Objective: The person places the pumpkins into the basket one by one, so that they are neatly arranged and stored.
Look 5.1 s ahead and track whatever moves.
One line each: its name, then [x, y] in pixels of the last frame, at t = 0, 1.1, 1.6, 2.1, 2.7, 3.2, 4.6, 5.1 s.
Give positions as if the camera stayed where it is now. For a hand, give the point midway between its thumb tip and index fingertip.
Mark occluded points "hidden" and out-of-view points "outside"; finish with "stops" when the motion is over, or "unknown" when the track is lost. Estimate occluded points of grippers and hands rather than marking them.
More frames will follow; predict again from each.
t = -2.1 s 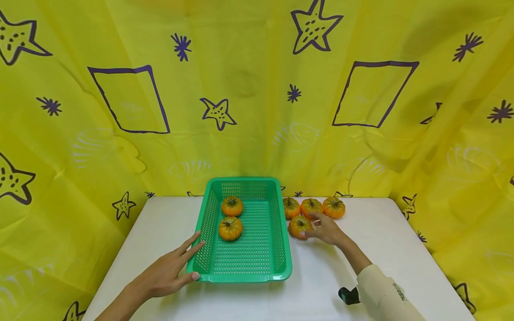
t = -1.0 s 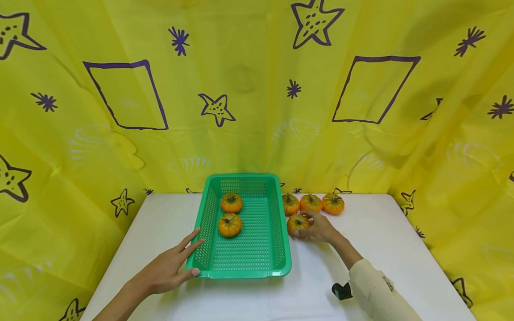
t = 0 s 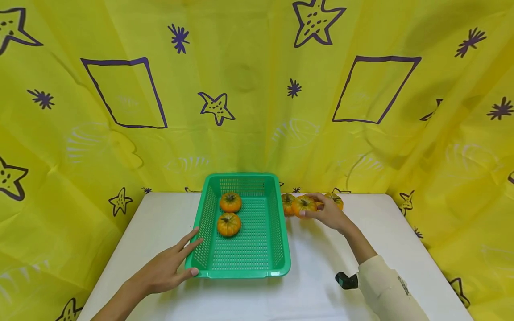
small orange pumpkin: [304, 207] [274, 189] [258, 191] [248, 194] [244, 200] [243, 204] [243, 210] [241, 216]
small orange pumpkin: [229, 225] [229, 225] [229, 225] [229, 225] [229, 225] [229, 225] [226, 228] [222, 233]
right hand: [307, 204] [278, 186] [261, 187] [250, 191] [247, 196] [247, 200] [247, 208] [245, 214]

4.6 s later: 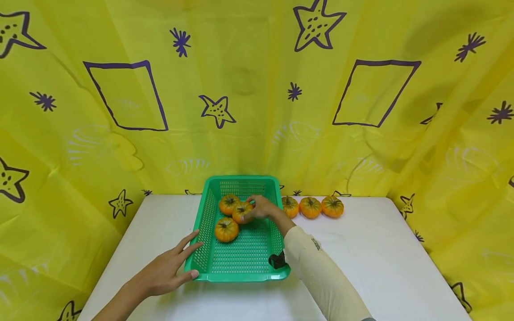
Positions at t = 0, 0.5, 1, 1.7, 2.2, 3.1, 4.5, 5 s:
small orange pumpkin: [243, 213] [241, 219] [238, 219] [236, 219] [234, 220] [232, 221] [225, 223] [225, 223]
small orange pumpkin: [226, 231] [222, 236] [221, 238] [221, 239] [221, 240] [220, 243] stops
right hand: [247, 211] [245, 216] [242, 216] [240, 216] [238, 216] [240, 220] [234, 222] [233, 220]

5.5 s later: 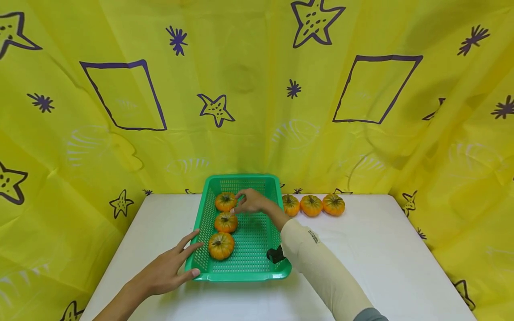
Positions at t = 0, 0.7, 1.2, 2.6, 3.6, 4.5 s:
small orange pumpkin: [333, 204] [333, 204] [333, 204] [333, 205] [336, 204] [303, 186]
right hand: [236, 205] [269, 187] [302, 186] [339, 203] [341, 201] [309, 184]

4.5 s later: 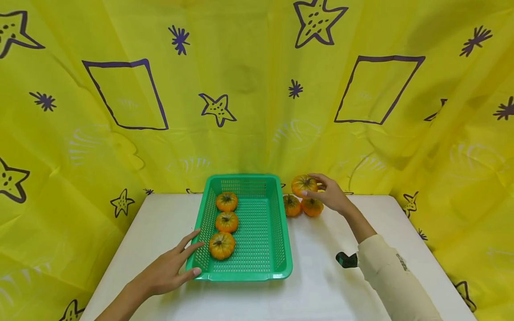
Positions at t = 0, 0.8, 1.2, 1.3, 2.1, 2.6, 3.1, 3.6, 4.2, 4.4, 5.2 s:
small orange pumpkin: [304, 186] [282, 188] [275, 187] [273, 188] [263, 189] [258, 190] [254, 194] [251, 199] [251, 203] stops
right hand: [310, 184] [287, 186] [279, 185] [277, 185] [266, 185] [261, 187] [257, 190] [255, 195] [255, 199] stops

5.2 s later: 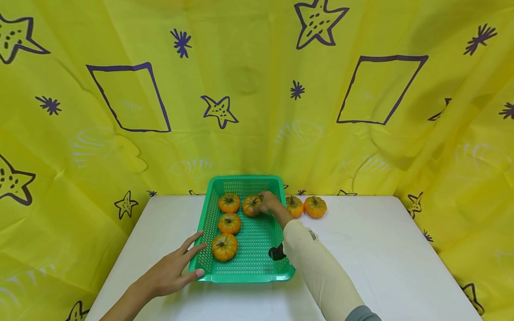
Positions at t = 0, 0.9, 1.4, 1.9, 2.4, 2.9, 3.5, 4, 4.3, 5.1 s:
right hand: [258, 203] [259, 202] [257, 192] [268, 181] [296, 184] [315, 190] [319, 199] [318, 203] stops

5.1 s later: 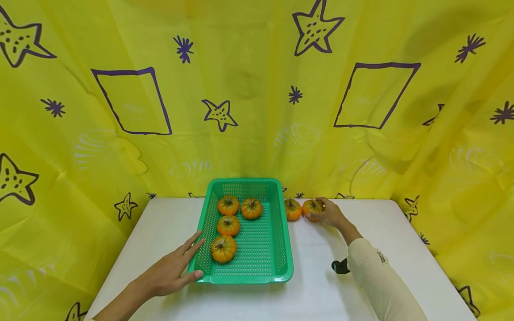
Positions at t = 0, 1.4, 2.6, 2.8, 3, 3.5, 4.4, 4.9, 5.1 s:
small orange pumpkin: [313, 210] [312, 198] [282, 198] [278, 200] [273, 202] [263, 207] [254, 217] stops
right hand: [317, 207] [316, 195] [285, 195] [280, 197] [275, 200] [265, 204] [256, 214] stops

